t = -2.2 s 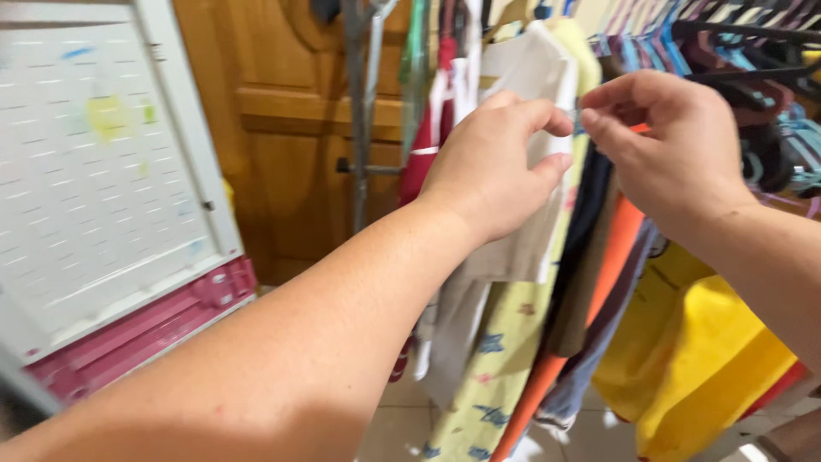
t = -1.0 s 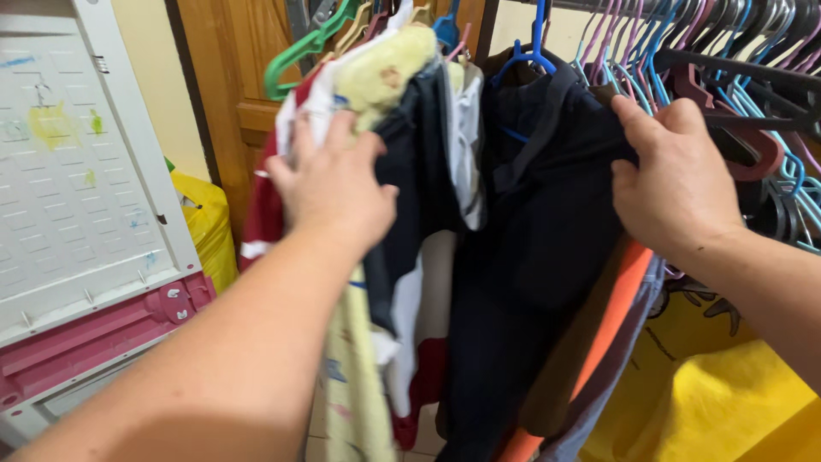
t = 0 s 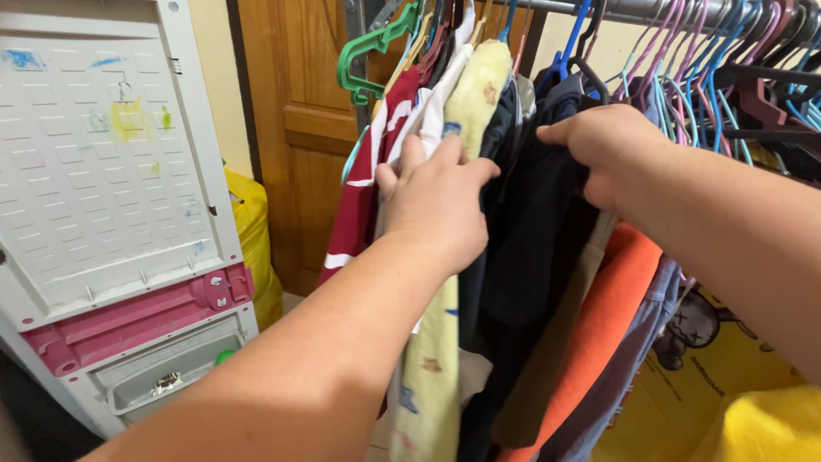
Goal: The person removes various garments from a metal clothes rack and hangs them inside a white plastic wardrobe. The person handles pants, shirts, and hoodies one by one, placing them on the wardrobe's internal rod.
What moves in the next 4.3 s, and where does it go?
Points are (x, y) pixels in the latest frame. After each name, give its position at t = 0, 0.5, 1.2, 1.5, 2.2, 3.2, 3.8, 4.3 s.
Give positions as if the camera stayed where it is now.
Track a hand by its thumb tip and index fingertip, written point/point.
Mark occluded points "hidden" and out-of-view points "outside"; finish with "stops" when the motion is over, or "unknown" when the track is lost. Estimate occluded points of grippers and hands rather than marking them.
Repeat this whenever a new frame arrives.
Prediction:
navy pants on blue hanger: (532, 250) (539, 242) (455, 359) outside outside outside outside outside
yellow patterned fleece garment: (439, 276) (438, 279) (443, 137) stops
black and white jacket: (481, 257) (480, 273) (472, 152) stops
left hand: (466, 218)/(494, 175) (464, 214)/(494, 176) (522, 188)/(482, 195) (491, 255)/(458, 231) outside outside outside outside
right hand: (544, 129)/(566, 132) (562, 126)/(568, 115) (449, 319)/(460, 281) (374, 401)/(392, 332) outside outside outside outside

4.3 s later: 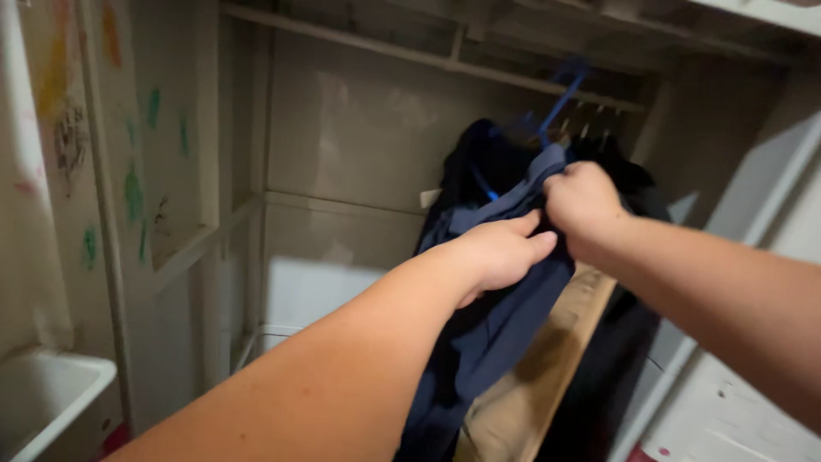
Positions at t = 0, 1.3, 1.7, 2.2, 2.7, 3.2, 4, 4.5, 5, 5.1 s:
navy pants on blue hanger: (488, 314) (525, 313) (534, 340) (567, 422) stops
left hand: (558, 234)/(545, 206) (565, 250)/(547, 225) (599, 271)/(572, 244) (799, 353)/(724, 292) unknown
right hand: (550, 185)/(545, 192) (612, 188)/(622, 185) (646, 279)/(616, 222) (796, 372)/(751, 287) unknown

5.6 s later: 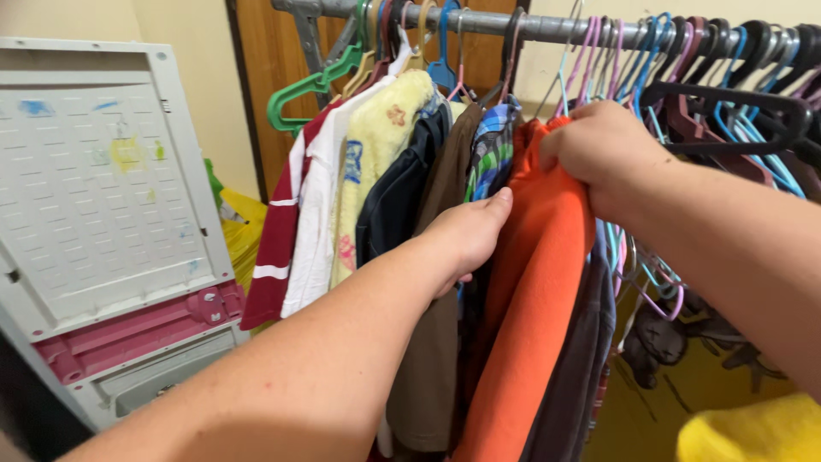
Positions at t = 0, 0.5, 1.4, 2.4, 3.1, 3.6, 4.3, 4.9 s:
orange pants on wire hanger: (529, 295) (547, 294) (514, 328) outside outside outside outside outside
yellow patterned fleece garment: (366, 173) (368, 160) (325, 161) stops
black and white jacket: (398, 193) (372, 209) (326, 198) stops
brown shirt: (434, 295) (422, 293) (373, 260) hidden hidden hidden hidden hidden
blue and green plaid shirt: (488, 173) (466, 232) (437, 261) (391, 221) stops
left hand: (506, 193)/(505, 201) (478, 168)/(446, 169) (456, 187)/(421, 178) (223, 238)/(281, 301) outside outside outside outside
right hand: (539, 156)/(535, 141) (568, 194)/(567, 161) (520, 200)/(529, 173) (70, 401)/(167, 344) unknown

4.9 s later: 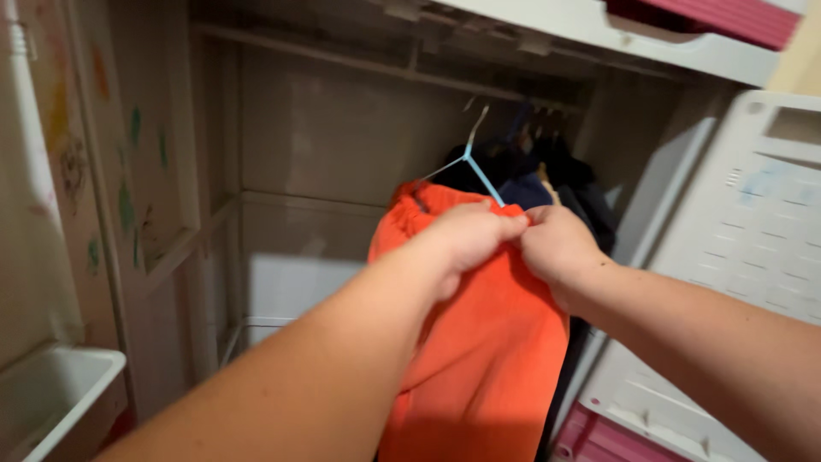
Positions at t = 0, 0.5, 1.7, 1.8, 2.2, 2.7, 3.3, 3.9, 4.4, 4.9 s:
orange pants on wire hanger: (481, 334) (448, 297) (470, 308) (467, 301) stops
left hand: (523, 216)/(514, 220) (499, 205)/(478, 203) (522, 224)/(496, 228) (531, 224)/(503, 228) (595, 203)/(584, 208) outside unknown
right hand: (512, 232)/(497, 231) (501, 169)/(510, 176) (527, 241)/(533, 190) (525, 240)/(525, 190) (589, 213)/(576, 187) outside unknown

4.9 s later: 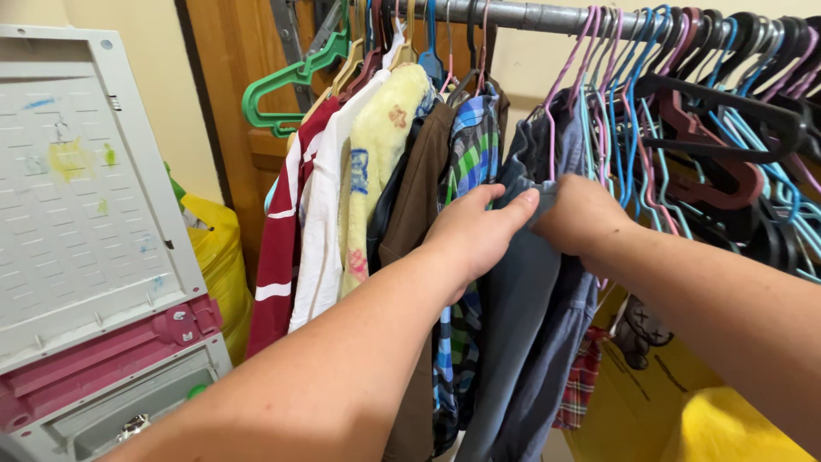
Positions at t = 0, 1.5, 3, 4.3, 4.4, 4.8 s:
light blue pants on pink hanger: (520, 302) (466, 407) hidden outside outside outside
left hand: (536, 196)/(502, 189) (484, 190)/(515, 225) unknown
right hand: (531, 224)/(556, 214) (470, 242)/(484, 215) unknown

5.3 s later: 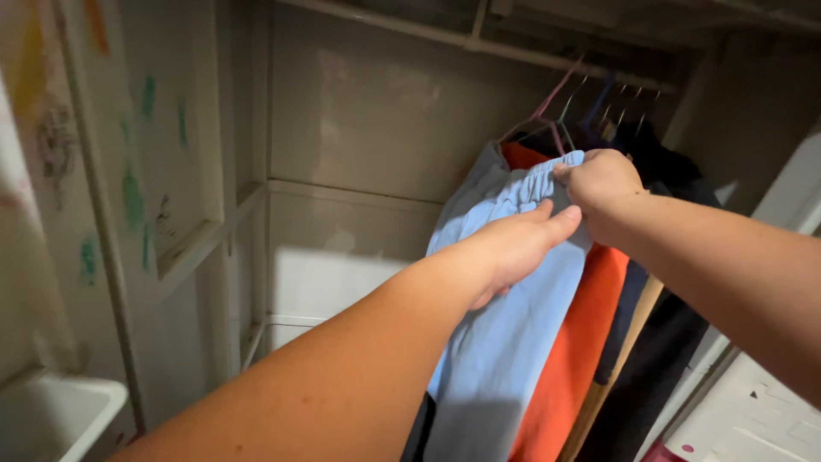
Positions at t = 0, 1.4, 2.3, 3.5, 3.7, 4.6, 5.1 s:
light blue pants on pink hanger: (507, 314) (497, 337) (497, 337) hidden hidden hidden hidden
left hand: (577, 213)/(545, 204) outside unknown
right hand: (557, 170)/(563, 180) outside unknown

